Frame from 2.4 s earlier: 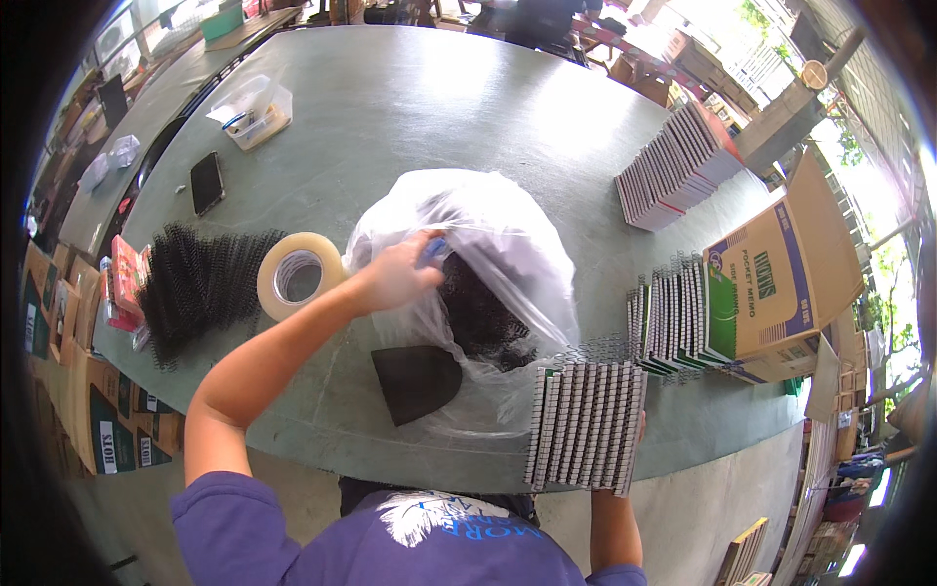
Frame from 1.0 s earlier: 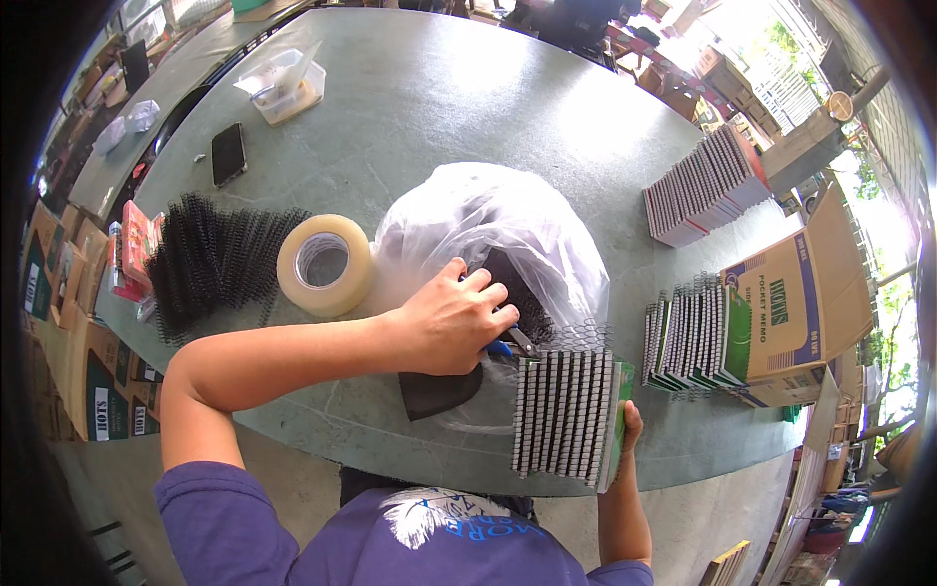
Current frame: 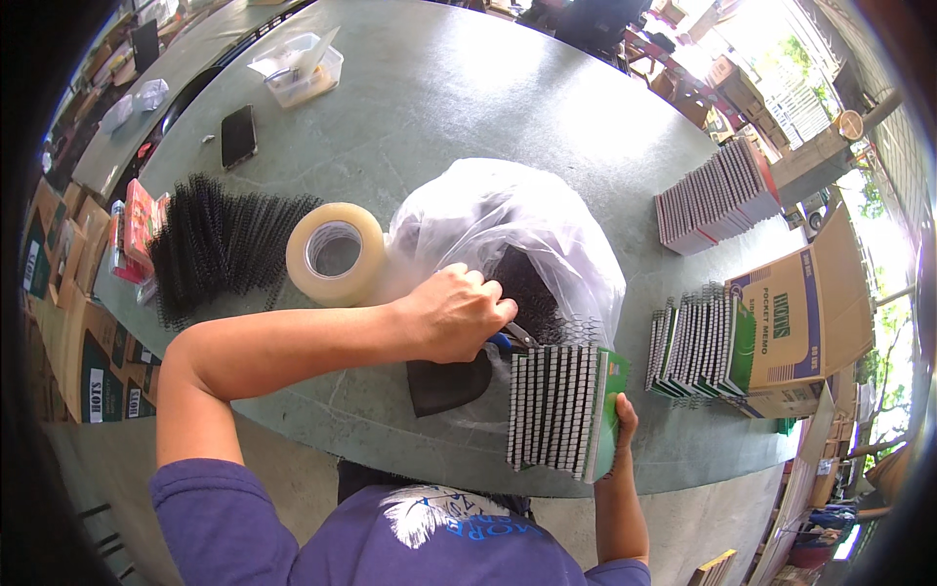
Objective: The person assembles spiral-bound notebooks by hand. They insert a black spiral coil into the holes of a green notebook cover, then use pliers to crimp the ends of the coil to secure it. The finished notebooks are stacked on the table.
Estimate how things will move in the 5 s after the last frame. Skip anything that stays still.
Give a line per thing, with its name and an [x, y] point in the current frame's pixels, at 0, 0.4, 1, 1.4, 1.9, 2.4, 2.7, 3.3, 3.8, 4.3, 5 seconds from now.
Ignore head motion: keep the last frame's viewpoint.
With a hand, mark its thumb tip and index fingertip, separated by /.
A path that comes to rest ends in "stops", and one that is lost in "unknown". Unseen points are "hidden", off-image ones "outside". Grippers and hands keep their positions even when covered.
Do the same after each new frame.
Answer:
blue-handled pliers: [502, 333] [494, 322] [511, 330] [522, 324] [522, 333] [535, 330] [525, 321] [550, 333] [535, 316] [537, 335] [494, 321]
left hand: [469, 331]/[486, 315] [459, 327]/[477, 307] [478, 328]/[496, 309] [498, 319]/[514, 297] [489, 330]/[505, 312] [508, 326]/[531, 305] [491, 322]/[512, 299] [518, 333]/[541, 307] [503, 326]/[524, 299] [502, 337]/[516, 318] [492, 344]/[476, 325]

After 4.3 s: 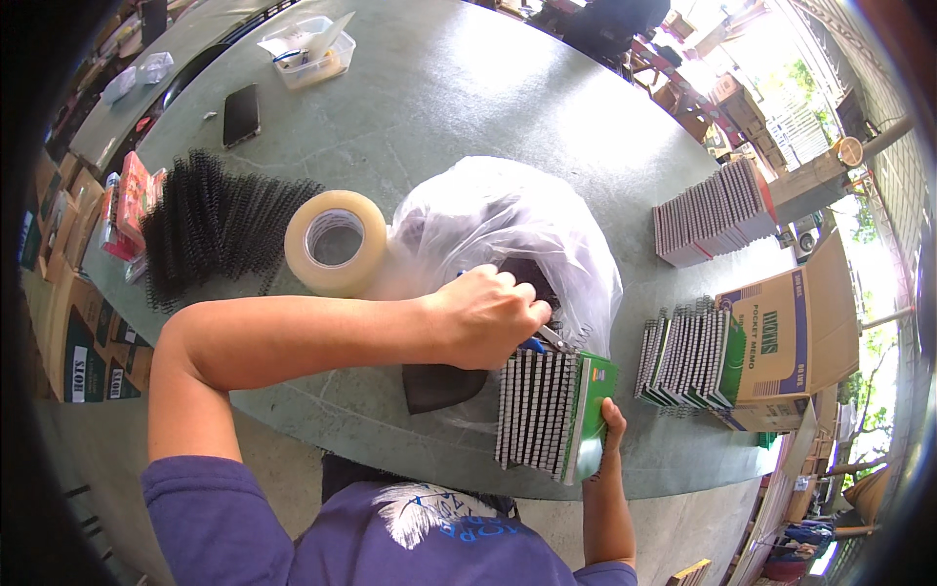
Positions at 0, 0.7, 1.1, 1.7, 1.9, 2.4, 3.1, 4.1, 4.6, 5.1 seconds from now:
blue-handled pliers: [536, 337] [493, 320] [557, 343] [510, 392] [522, 369] [525, 394] [529, 362] [519, 405] [518, 401] [518, 396]
bundle of green spiral notebooks: [553, 413] [554, 412] [554, 420] [585, 433] [582, 432] [579, 436] [572, 422] [567, 432] [563, 430] [559, 426]
left hand: [501, 337]/[516, 318] [489, 344]/[474, 323] [558, 360]/[554, 338] [530, 394]/[520, 401] [525, 387]/[514, 360] [542, 402]/[518, 397] [527, 380]/[519, 346] [553, 382]/[535, 417] [552, 377]/[531, 399] [561, 367]/[527, 409]
right hand: [611, 398]/[571, 386] [611, 400]/[571, 387] [616, 410]/[573, 392] [626, 443]/[588, 406] [625, 443]/[588, 406] [625, 442]/[589, 405] [632, 431]/[598, 393] [630, 437]/[595, 400] [626, 436]/[590, 400] [618, 430]/[581, 396]

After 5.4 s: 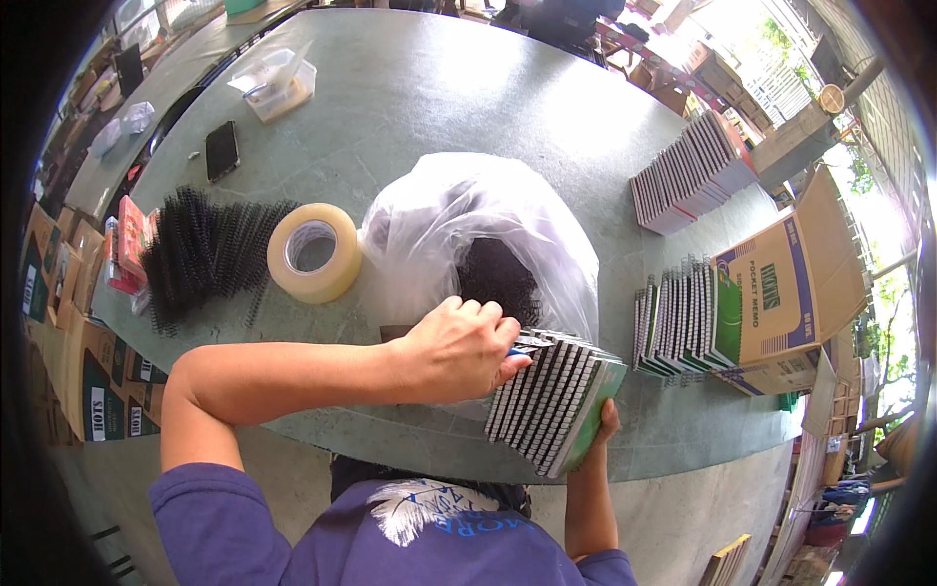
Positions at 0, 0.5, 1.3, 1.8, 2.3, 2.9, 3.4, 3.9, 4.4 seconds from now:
blue-handled pliers: [514, 350] [520, 355] [514, 387] [522, 415] [571, 419] [567, 473] [526, 451] [501, 451] [501, 451]
bundle of green spiral notebooks: [553, 401] [552, 406] [553, 411] [557, 432] [566, 447] [587, 463] [615, 474] [650, 449] [650, 449]
left hand: [530, 360]/[492, 343] [538, 358]/[503, 361] [562, 348]/[527, 398] [563, 378]/[539, 434] [586, 434]/[547, 406] [613, 449]/[573, 483] [536, 469]/[535, 440] [592, 474]/[668, 451] [619, 455]/[685, 428]
right hand: [614, 403]/[571, 373] [613, 405]/[570, 372] [616, 411]/[570, 377] [619, 432]/[575, 394] [627, 455]/[588, 415] [633, 470]/[600, 432] [658, 481]/[634, 448] [612, 452]/[676, 402] [592, 484]/[622, 476]

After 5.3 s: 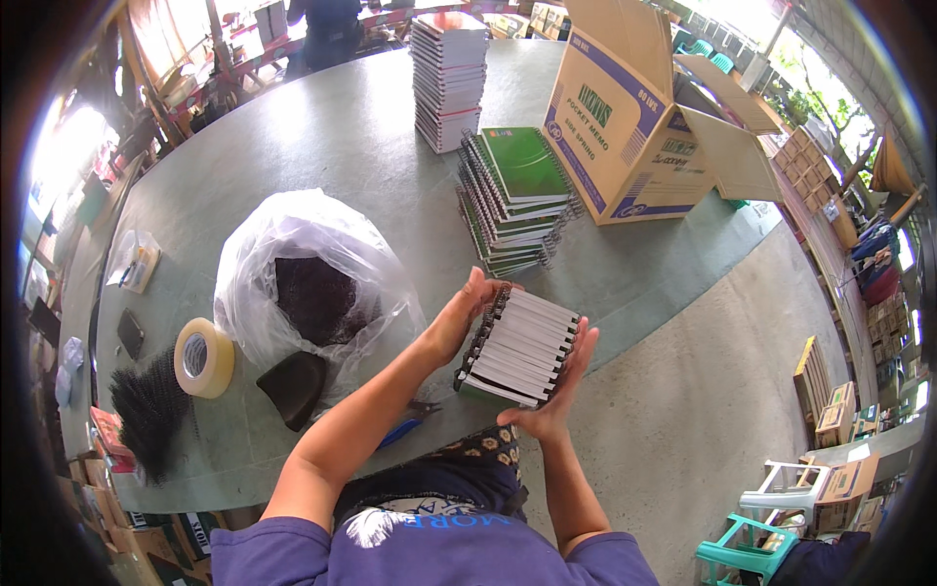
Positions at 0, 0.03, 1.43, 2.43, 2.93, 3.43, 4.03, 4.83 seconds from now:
blue-handled pliers: [401, 423] [401, 423] [298, 352] [299, 313] [305, 312] [313, 314] stops
bundle of green spiral notebooks: [518, 347] [520, 346] [467, 361] [433, 355] [418, 352] [416, 353] [413, 351] [408, 352]
left hand: [481, 263]/[526, 295] [484, 266]/[526, 299] [304, 372]/[295, 346] [279, 326]/[287, 298] [288, 325]/[290, 305] [293, 321]/[295, 307] [288, 323]/[293, 300] [293, 318]/[298, 291]
right hand: [497, 419]/[601, 330] [496, 415]/[596, 326] [495, 338]/[447, 324] unknown

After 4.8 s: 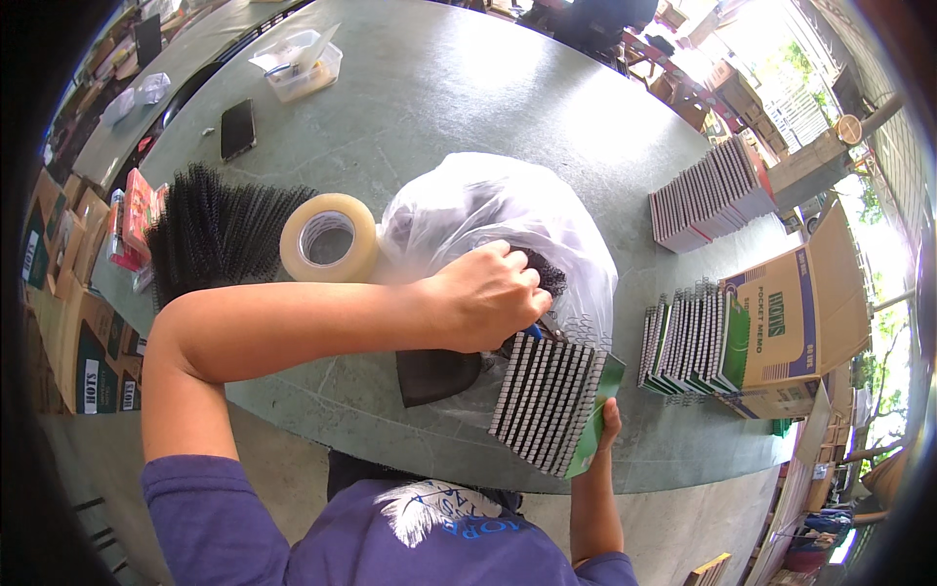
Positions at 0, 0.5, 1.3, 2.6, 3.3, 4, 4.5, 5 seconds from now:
blue-handled pliers: [533, 325] [529, 329] [540, 328] [519, 290] [535, 314] [535, 313] [547, 325] [536, 306]
left hand: [503, 315]/[527, 296] [502, 323]/[517, 305] [504, 322]/[528, 299] [485, 285]/[516, 261] [507, 299]/[536, 280] [502, 310]/[525, 289] [515, 314]/[543, 294] [521, 339]/[538, 305]

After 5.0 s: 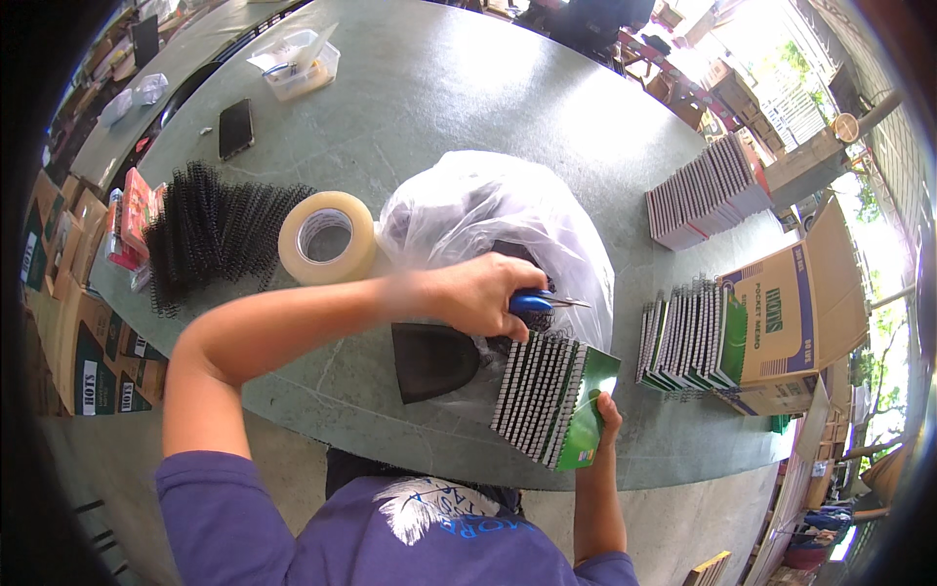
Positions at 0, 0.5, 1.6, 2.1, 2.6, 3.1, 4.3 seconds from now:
blue-handled pliers: [534, 302] [565, 314] [513, 385] [527, 388] [549, 379] [569, 391] [578, 434]
bundle of green spiral notebooks: [555, 398] [550, 406] [591, 437] [582, 439] [585, 437] [588, 444] [593, 457]
left hand: [519, 334]/[536, 301] [557, 355]/[573, 337] [545, 380]/[534, 400] [557, 394]/[527, 393] [570, 399]/[535, 380] [583, 410]/[546, 396] [620, 433]/[585, 436]
right hand: [605, 394]/[572, 379] [603, 396]/[566, 377] [643, 450]/[608, 404] [633, 452]/[602, 405] [632, 454]/[602, 408] [640, 463]/[608, 416] [639, 477]/[616, 434]

